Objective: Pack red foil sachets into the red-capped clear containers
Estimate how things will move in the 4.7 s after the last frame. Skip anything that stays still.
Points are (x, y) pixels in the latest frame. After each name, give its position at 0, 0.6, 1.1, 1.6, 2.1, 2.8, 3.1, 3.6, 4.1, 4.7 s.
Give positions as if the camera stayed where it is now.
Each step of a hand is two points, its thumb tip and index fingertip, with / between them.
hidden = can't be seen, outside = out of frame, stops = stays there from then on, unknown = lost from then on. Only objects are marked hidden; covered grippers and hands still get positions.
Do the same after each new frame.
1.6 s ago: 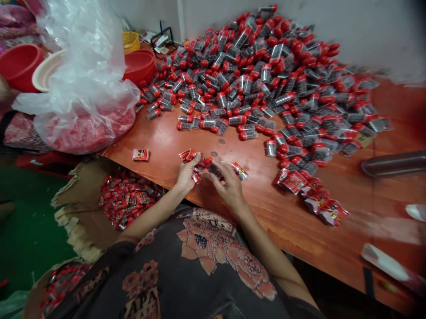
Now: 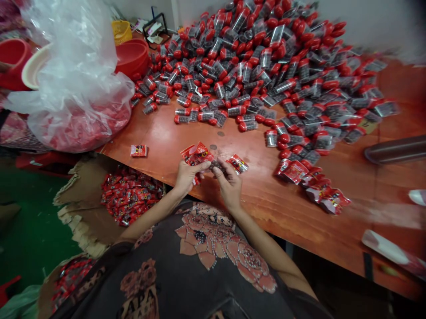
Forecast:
bunch of red foil sachets: (192, 157) (193, 160) (195, 159) (194, 160) (194, 162) (200, 165) (198, 157) (188, 154) stops
red-capped clear container: (212, 163) (210, 163) (209, 163) (211, 163) (210, 166) (230, 165) (228, 166) (225, 169) hidden hidden
red-capped clear container: (248, 126) (248, 126) (248, 126) (248, 126) (248, 126) (248, 126) (248, 126) (236, 135) (214, 153) (214, 157)
left hand: (211, 161)/(206, 162) (210, 163)/(205, 166) (213, 165)/(207, 162) (211, 165)/(205, 166) (211, 165)/(206, 167) (209, 162)/(205, 166) (211, 156)/(206, 158) (195, 144)/(194, 148) (199, 143)/(198, 148) (200, 145)/(198, 149)
right hand: (214, 169)/(216, 157) (213, 171)/(217, 156) (210, 173)/(214, 157) (212, 174)/(214, 160) (213, 174)/(215, 165) (228, 169)/(229, 163) (214, 158)/(206, 149) (238, 137)/(236, 135) (215, 158)/(210, 150) (215, 162)/(211, 150)

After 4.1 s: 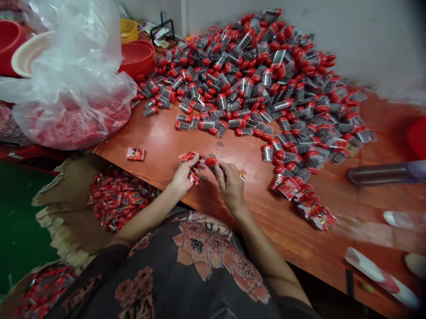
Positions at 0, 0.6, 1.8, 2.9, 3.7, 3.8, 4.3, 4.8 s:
bunch of red foil sachets: (190, 163) (191, 164) (194, 164) (196, 168) (194, 169) (197, 173) (193, 172) (196, 175)
red-capped clear container: (215, 165) (216, 170) (217, 175) (217, 170) stops
left hand: (200, 153)/(200, 158) (202, 155)/(199, 159) (214, 167)/(206, 168) (214, 172)/(207, 174) (214, 172)/(207, 174) (215, 175)/(209, 175) (211, 173)/(202, 178) (212, 175)/(206, 179)
right hand: (216, 170)/(212, 161) (216, 174)/(213, 162) (220, 178)/(219, 165) (218, 180)/(220, 170) (215, 182)/(217, 174) (217, 181)/(219, 175) (216, 181)/(218, 175) (217, 182)/(220, 169)

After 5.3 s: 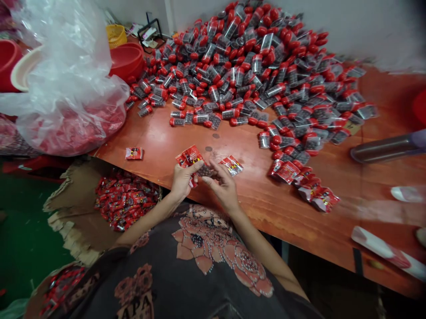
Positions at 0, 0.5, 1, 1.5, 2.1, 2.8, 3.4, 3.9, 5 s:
bunch of red foil sachets: (188, 160) (190, 164) (188, 165) (193, 165) (192, 167) (202, 169) (203, 162) (199, 167) (188, 158)
red-capped clear container: (203, 166) (204, 165) (196, 161) (200, 165) (208, 163) (217, 170) (219, 164) hidden (243, 157)
red-capped clear container: (264, 140) (264, 140) (264, 140) (264, 140) (264, 140) (264, 140) (264, 140) (264, 140) (244, 140)
left hand: (204, 161)/(198, 165) (205, 163)/(200, 168) (202, 163)/(198, 168) (208, 167)/(202, 169) (207, 167)/(201, 172) (214, 168)/(208, 176) (215, 163)/(210, 171) (209, 161)/(208, 158) (197, 148)/(196, 153)
right hand: (204, 177)/(207, 162) (209, 175)/(212, 169) (216, 170)/(211, 162) (204, 178)/(206, 161) (209, 176)/(212, 160) (219, 177)/(223, 172) (220, 173)/(221, 160) unknown

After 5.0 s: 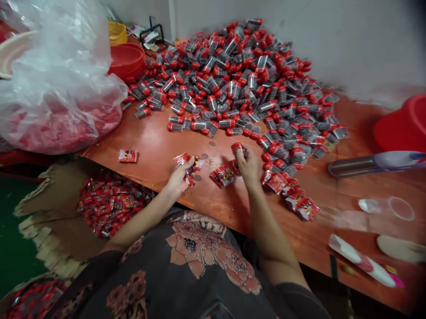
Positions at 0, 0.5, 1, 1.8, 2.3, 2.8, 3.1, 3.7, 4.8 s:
bunch of red foil sachets: (186, 165) (187, 163) (186, 162) (186, 162) (184, 162) (189, 164) (191, 165) (191, 171) (191, 172)
red-capped clear container: (240, 150) (218, 165) (213, 171) (211, 174) (214, 174) (213, 175) (212, 173) (209, 175) (210, 172)
left hand: (195, 156)/(194, 160) (199, 156)/(196, 161) (198, 156)/(195, 160) (202, 162)/(197, 160) (202, 161)/(195, 157) (209, 169)/(203, 168) (212, 174)/(207, 170) (214, 177)/(207, 176) (210, 178)/(203, 176)
right hand: (237, 150)/(236, 148) (220, 167)/(217, 160) (214, 172)/(210, 164) (214, 174)/(213, 168) (217, 178)/(216, 170) (218, 175)/(215, 168) (215, 176)/(214, 168) stops

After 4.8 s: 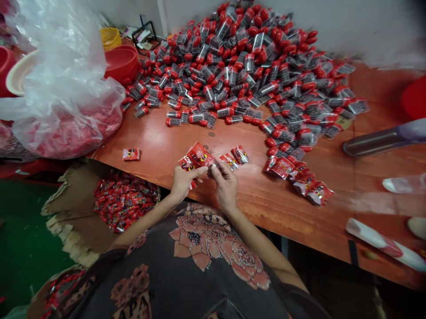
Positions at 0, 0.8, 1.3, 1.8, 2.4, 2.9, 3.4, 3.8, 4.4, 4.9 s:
red-capped clear container: (206, 160) (203, 163) (203, 165) (207, 170) (207, 172) (209, 169) (210, 160) (208, 162) (207, 163) (235, 157)
left hand: (207, 167)/(201, 166) (204, 163)/(199, 164) (212, 169)/(208, 158) (202, 157)/(199, 155) (205, 159)/(198, 149) (215, 168)/(208, 160) (211, 167)/(204, 169) (209, 162)/(203, 165) (208, 163)/(203, 165) (195, 154)/(199, 155)
right hand: (213, 169)/(214, 158) (207, 176)/(208, 161) (205, 177)/(210, 162) (205, 176)/(208, 163) (206, 178)/(209, 167) (210, 175)/(213, 167) (214, 172)/(220, 164) (211, 174)/(215, 167) (211, 173)/(212, 162) (235, 162)/(237, 155)

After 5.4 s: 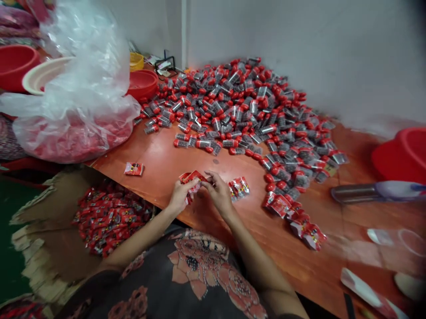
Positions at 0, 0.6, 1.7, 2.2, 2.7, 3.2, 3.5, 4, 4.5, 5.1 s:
bunch of red foil sachets: (190, 182) (177, 174) (178, 175) (184, 176) (188, 179) (190, 180) (193, 180) (195, 183) (194, 185) (197, 182)
red-capped clear container: (214, 148) (214, 148) (211, 169) (206, 180) (209, 187) (210, 186) (210, 185) (209, 186) stops
left hand: (198, 178)/(195, 182) (185, 169)/(184, 173) (183, 165)/(184, 171) (193, 169)/(191, 174) (205, 183)/(197, 170) (208, 188)/(201, 171) (210, 188)/(204, 184) (214, 192)/(205, 190) (209, 188)/(203, 179) (216, 192)/(206, 192)
right hand: (203, 183)/(202, 172) (192, 170)/(190, 162) (210, 170)/(209, 161) (207, 185)/(207, 174) (209, 193)/(210, 180) (211, 196)/(212, 182) (212, 197)/(213, 183) (211, 199)/(212, 185) (212, 199)/(215, 185) (215, 199)/(217, 191)

